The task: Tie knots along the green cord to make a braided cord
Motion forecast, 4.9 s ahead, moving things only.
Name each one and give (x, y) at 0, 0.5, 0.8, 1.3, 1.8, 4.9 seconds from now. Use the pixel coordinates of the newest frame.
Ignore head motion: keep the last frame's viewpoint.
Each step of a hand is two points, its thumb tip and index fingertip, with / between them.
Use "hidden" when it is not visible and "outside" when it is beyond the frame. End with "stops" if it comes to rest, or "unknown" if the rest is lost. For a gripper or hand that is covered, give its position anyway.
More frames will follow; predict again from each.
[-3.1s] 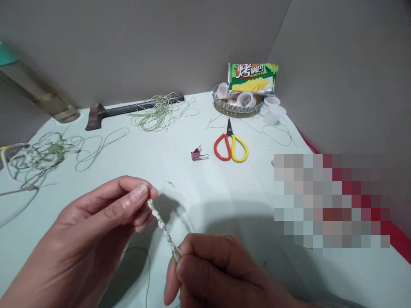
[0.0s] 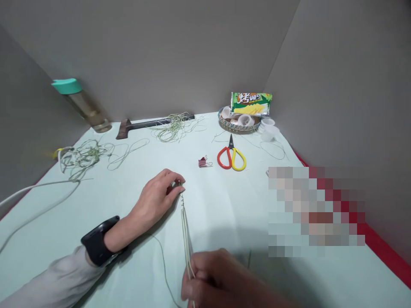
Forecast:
green and white braided cord with loose strands: (182, 205) (183, 212) (182, 216) (181, 213) (181, 213) hidden
left hand: (186, 185)/(183, 181) (154, 265)/(179, 244) outside outside outside/(187, 281) unknown
right hand: (185, 291)/(196, 301) outside unknown

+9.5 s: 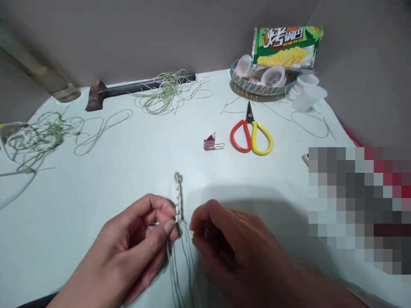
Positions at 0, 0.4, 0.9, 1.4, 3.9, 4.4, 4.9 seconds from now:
left hand: (175, 215)/(176, 223) (183, 218)/(185, 223) (187, 222)/(176, 241) unknown
right hand: (203, 235)/(196, 240) (202, 245)/(198, 249) (209, 246)/(192, 257) (171, 251)/(155, 251) (201, 249)/(213, 273) unknown

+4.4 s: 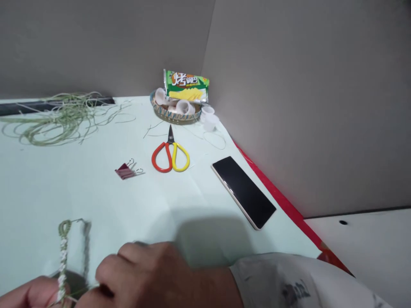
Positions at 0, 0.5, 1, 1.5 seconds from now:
green and white braided cord with loose strands: (61, 298) (65, 294) (63, 296) outside

